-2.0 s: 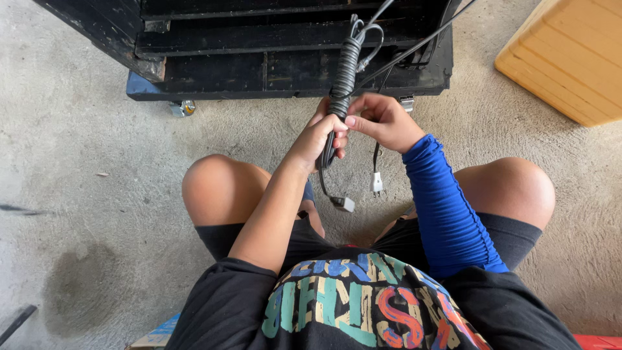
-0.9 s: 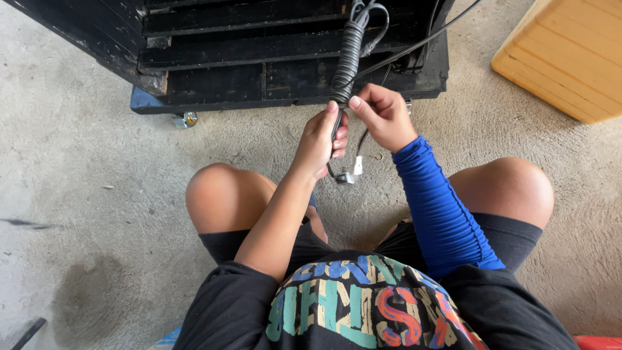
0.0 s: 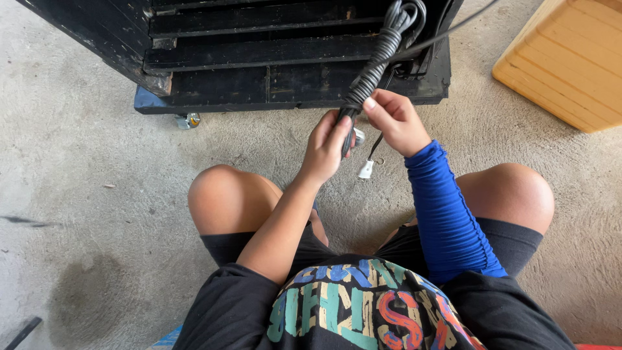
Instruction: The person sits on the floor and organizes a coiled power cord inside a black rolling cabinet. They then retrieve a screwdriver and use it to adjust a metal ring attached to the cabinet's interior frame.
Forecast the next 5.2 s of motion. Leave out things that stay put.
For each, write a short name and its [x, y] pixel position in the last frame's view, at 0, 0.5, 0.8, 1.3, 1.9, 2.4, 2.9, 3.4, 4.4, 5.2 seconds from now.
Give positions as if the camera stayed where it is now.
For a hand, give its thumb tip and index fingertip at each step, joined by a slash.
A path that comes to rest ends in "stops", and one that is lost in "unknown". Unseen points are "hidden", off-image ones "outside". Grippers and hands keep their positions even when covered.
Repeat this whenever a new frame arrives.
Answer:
coiled dark power cord with white plug and socket: [363, 86] [354, 86] [352, 86] [344, 86] [346, 88] [345, 89] [328, 85] [319, 80] [321, 80] [345, 86]
left hand: [348, 120]/[356, 121] [343, 124]/[356, 121] [353, 125]/[355, 120] [352, 122]/[346, 115] [353, 127]/[353, 126] [345, 118]/[346, 126] [327, 101]/[332, 121] [319, 98]/[326, 118] [327, 100]/[328, 112] [338, 111]/[340, 128]
right hand: [366, 103]/[359, 109] [376, 103]/[376, 116] [368, 121]/[371, 117] [358, 134]/[362, 122] [364, 131]/[368, 127] [364, 125]/[367, 122] [358, 139]/[365, 130] [411, 83]/[405, 90] [338, 134]/[351, 133] [333, 160]/[334, 118]

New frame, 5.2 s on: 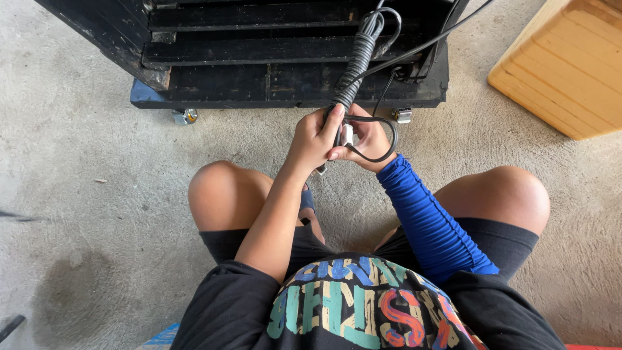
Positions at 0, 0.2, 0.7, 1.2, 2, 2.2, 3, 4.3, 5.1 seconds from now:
coiled dark power cord with white plug and socket: [347, 86] [351, 88] [339, 87] [322, 82] [328, 84] [336, 84] [322, 83] [344, 95] [355, 98]
left hand: [339, 110]/[340, 127] [339, 110]/[342, 132] [332, 108]/[339, 120] [317, 100]/[328, 110] [324, 106]/[332, 113] [325, 106]/[336, 116] [315, 103]/[330, 111] [318, 106]/[350, 118] [323, 114]/[358, 113]
right hand: [333, 159]/[334, 117] [329, 163]/[332, 123] [329, 155]/[342, 114] [329, 140]/[342, 115] [334, 132]/[341, 105] [332, 135]/[331, 106] [392, 99]/[394, 104] [353, 122]/[351, 124] [359, 126]/[357, 129]

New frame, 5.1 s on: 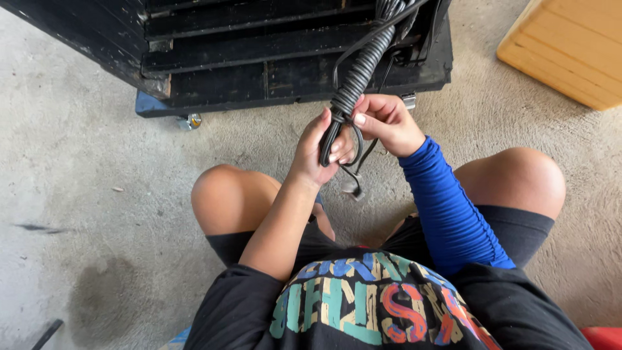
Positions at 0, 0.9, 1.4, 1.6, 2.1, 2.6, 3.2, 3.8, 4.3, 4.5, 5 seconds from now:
coiled dark power cord with white plug and socket: [352, 87] [359, 87] [368, 90] [369, 94] [364, 87] [374, 88] [375, 82] [365, 90] [365, 92] [385, 96] [384, 119]
left hand: [321, 108]/[357, 103] [336, 107]/[348, 104] [365, 138]/[359, 110] [365, 136]/[357, 117] [360, 130]/[354, 124] [372, 129]/[361, 120] [369, 125]/[373, 120] [361, 128]/[351, 121] [359, 129]/[350, 120] [370, 135]/[359, 132] [372, 143]/[364, 139]
right hand: [359, 116]/[358, 120] [350, 119]/[367, 127] [367, 117]/[369, 121] [367, 126]/[375, 127] [365, 111]/[377, 119] [368, 117]/[380, 119] [371, 108]/[384, 120] [372, 111]/[378, 117] [377, 119]/[389, 127] [397, 132]/[404, 128] [363, 104]/[362, 98]

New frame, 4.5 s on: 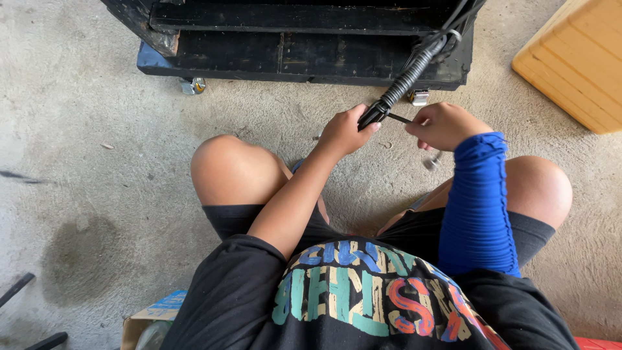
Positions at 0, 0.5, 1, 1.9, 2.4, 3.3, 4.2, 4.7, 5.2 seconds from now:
coiled dark power cord with white plug and socket: [398, 89] [396, 112] [402, 125] [419, 93] [423, 91] [400, 113] [384, 128] [373, 105] [366, 104]
left hand: [377, 127]/[366, 122] [378, 135]/[371, 129] [373, 141]/[379, 124] [326, 93]/[335, 106] [339, 89]/[348, 91] [374, 134]/[372, 117] [313, 76]/[330, 112] [314, 85]/[323, 95] [317, 85]/[319, 103]
right hand: [406, 127]/[412, 124] [380, 92]/[379, 87] [367, 94]/[373, 101] [356, 84]/[367, 87] [367, 76]/[375, 80] [371, 76]/[371, 85] [360, 88]/[360, 102] [360, 88]/[354, 90] [354, 91]/[360, 100]

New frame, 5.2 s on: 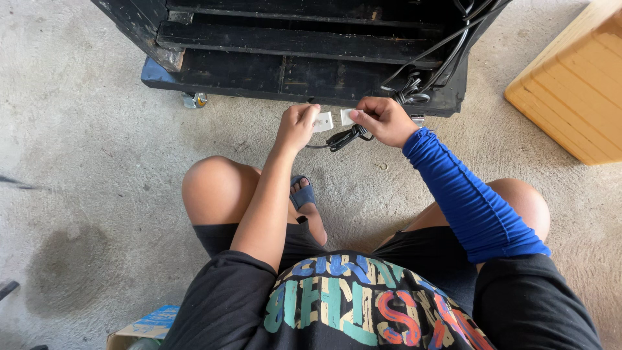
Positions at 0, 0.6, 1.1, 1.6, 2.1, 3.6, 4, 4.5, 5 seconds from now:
coiled dark power cord with white plug and socket: [363, 126] [391, 106] [391, 110] [374, 140] [393, 116] [361, 93] [360, 36] [385, 39] [366, 31]
left hand: [316, 106]/[317, 123] [319, 111]/[321, 126] [318, 113]/[320, 130] [341, 113]/[331, 112] [335, 152]/[333, 136] [315, 93]/[307, 71] outside [342, 35]/outside [394, 69]/[389, 35]
right hand: [351, 114]/[357, 122] [349, 121]/[353, 126] [347, 123]/[350, 131] [363, 99]/[360, 113] [350, 151]/[356, 140] [430, 88]/[443, 84] [425, 109]/[443, 104] [385, 86]/[409, 79] [409, 40]/[423, 24]

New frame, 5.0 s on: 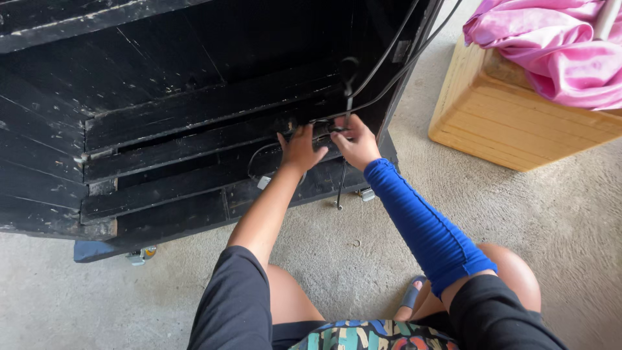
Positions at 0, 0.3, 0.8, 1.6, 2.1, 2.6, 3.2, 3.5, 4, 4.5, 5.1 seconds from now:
coiled dark power cord with white plug and socket: [290, 130] [300, 143] [270, 167] [229, 193] [276, 213] [266, 214] [256, 210] [255, 214] [249, 259] [241, 255] [229, 244]
left hand: [328, 149]/[311, 122] [308, 141]/[306, 135] [283, 178]/[266, 162] [244, 195]/[226, 191] [282, 211]/[281, 192] [274, 220]/[275, 200] [259, 210]/[256, 197] [261, 218]/[257, 203] [265, 245]/[261, 227] [245, 256]/[239, 245] [228, 243]/[221, 235]
right hand: [330, 130]/[336, 113] [320, 153]/[315, 144] [376, 138]/[374, 115] [390, 125]/[377, 132] [324, 128]/[355, 82] [321, 145]/[334, 150] [333, 215]/[322, 206] [335, 175]/[338, 178] [308, 172]/[304, 172] [301, 223]/[303, 233] [301, 180]/[295, 180]

